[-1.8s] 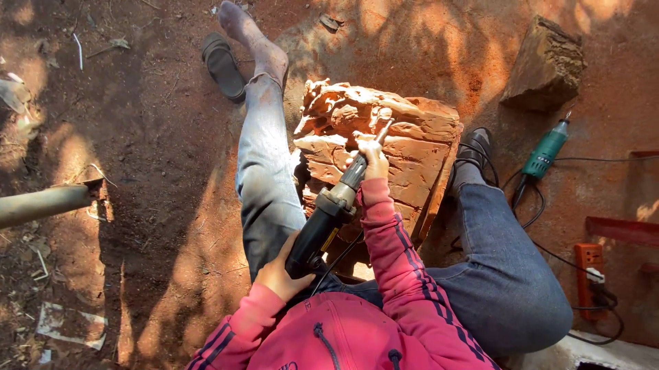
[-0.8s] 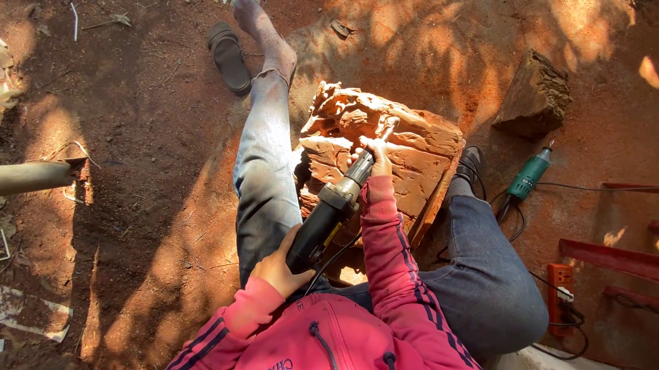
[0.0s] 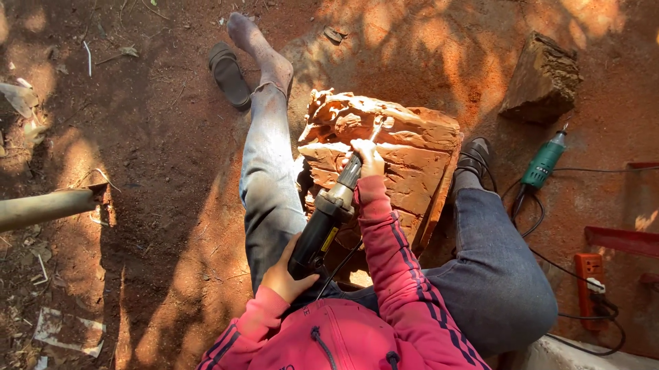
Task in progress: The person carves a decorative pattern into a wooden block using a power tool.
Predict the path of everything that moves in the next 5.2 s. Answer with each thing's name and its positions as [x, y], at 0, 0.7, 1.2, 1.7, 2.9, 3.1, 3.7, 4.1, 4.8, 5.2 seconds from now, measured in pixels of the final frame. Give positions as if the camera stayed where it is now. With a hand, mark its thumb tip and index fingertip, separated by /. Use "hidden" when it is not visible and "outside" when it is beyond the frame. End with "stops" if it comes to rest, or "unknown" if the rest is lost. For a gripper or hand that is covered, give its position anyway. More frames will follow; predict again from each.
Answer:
black rotary carving tool: [329, 211] [323, 209] [321, 210] [327, 209] [325, 207] [325, 209] [321, 209] [319, 210] [311, 213] [313, 214]
left hand: [316, 277]/[297, 233] [312, 277]/[293, 236] [312, 277]/[291, 237] [316, 273]/[296, 232] [310, 273]/[292, 230] [311, 275]/[293, 232] [308, 275]/[291, 234] [306, 279]/[288, 235] [305, 281]/[284, 241] [301, 284]/[283, 241]
right hand: [354, 143]/[354, 144] [342, 145]/[347, 141] [337, 145]/[346, 145] [346, 140]/[349, 141] [350, 145]/[350, 137] [348, 144]/[349, 140] [342, 145]/[346, 139] [339, 144]/[343, 139] [321, 147]/[333, 149] [328, 149]/[335, 140]

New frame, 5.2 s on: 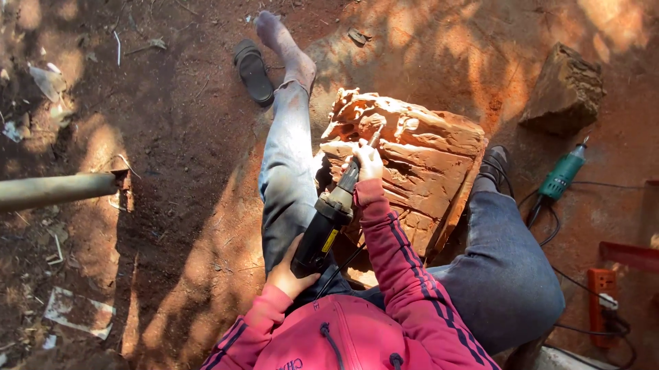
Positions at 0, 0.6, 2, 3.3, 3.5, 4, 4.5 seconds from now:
black rotary carving tool: [333, 210] [333, 208] [333, 213] [314, 203] [316, 200] [318, 196] [312, 206]
left hand: [318, 278]/[302, 235] [323, 273]/[301, 232] [321, 280]/[303, 239] [309, 274]/[284, 235] [310, 270]/[288, 230] [313, 267]/[289, 228] [308, 278]/[283, 239]
right hand: [350, 146]/[358, 139] [351, 147]/[358, 139] [351, 151]/[358, 144] [322, 138]/[330, 135] [323, 136]/[327, 134] [326, 131]/[330, 130] [317, 142]/[329, 141]

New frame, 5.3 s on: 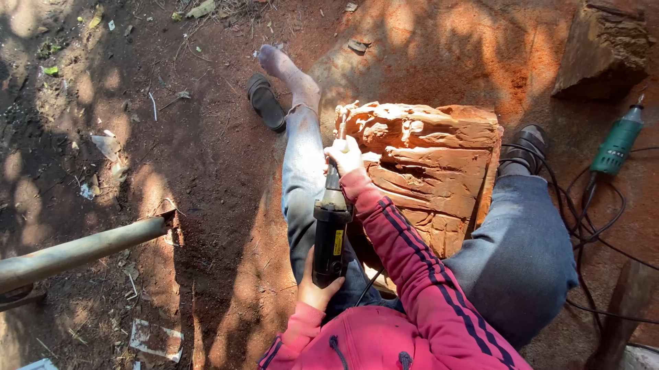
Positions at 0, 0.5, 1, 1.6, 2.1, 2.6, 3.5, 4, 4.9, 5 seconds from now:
black rotary carving tool: [332, 211] [331, 210] [330, 212] [337, 212] [340, 211] [347, 210] [352, 208] [350, 213] [358, 212] [358, 213]
left hand: [342, 280]/[313, 246] [343, 279]/[313, 246] [342, 281]/[314, 248] [344, 281]/[316, 246] [349, 280]/[320, 245] [352, 279]/[324, 245] [354, 279]/[328, 243] stops
right hand: [324, 149]/[336, 138] [322, 151]/[333, 139] [322, 153]/[332, 142] [333, 150]/[346, 145] [336, 149]/[349, 145] [345, 149]/[353, 137] [352, 146]/[358, 137] [354, 148]/[363, 143] [370, 152]/[376, 141] [369, 151]/[376, 140]

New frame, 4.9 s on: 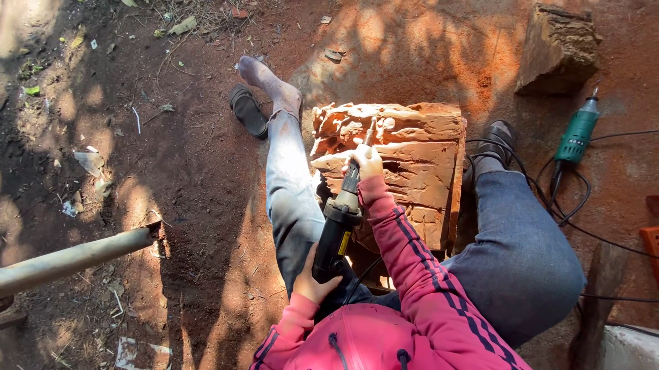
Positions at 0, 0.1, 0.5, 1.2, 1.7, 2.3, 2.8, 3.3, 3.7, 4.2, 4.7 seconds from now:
black rotary carving tool: [342, 211] [342, 211] [336, 214] [336, 213] [335, 214] [337, 216] [322, 212] [318, 215] [316, 218] [316, 210] [314, 216]
left hand: [340, 279]/[316, 243] [340, 279]/[317, 242] [339, 281]/[315, 245] [340, 280]/[315, 245] [339, 280]/[314, 246] [340, 281]/[316, 246] [332, 280]/[303, 248] [328, 282]/[299, 251] [326, 286]/[299, 253] [320, 278]/[293, 244] [318, 284]/[291, 250]
right hand: [350, 152]/[356, 142] [349, 152]/[356, 141] [342, 153]/[353, 153] [340, 153]/[353, 151] [334, 153]/[351, 151] [336, 154]/[351, 152] [314, 153]/[329, 151] [312, 154]/[328, 149] [310, 160]/[324, 157] [315, 151]/[322, 151] [313, 155]/[325, 154]

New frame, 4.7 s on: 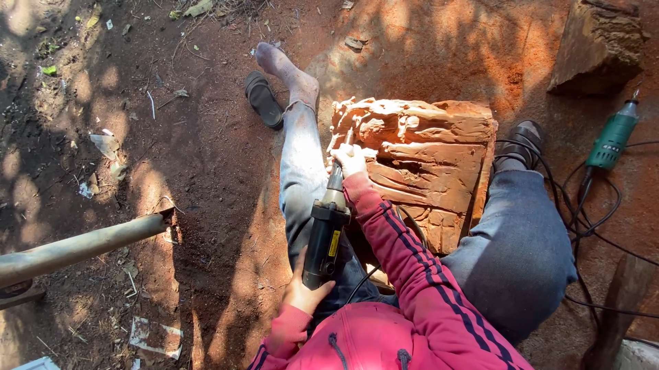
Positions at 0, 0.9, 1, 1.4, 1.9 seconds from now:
right hand: [331, 149]/[343, 149] [328, 156]/[339, 154] [328, 156]/[336, 153] [323, 157]/[339, 156] [320, 154]/[330, 154]

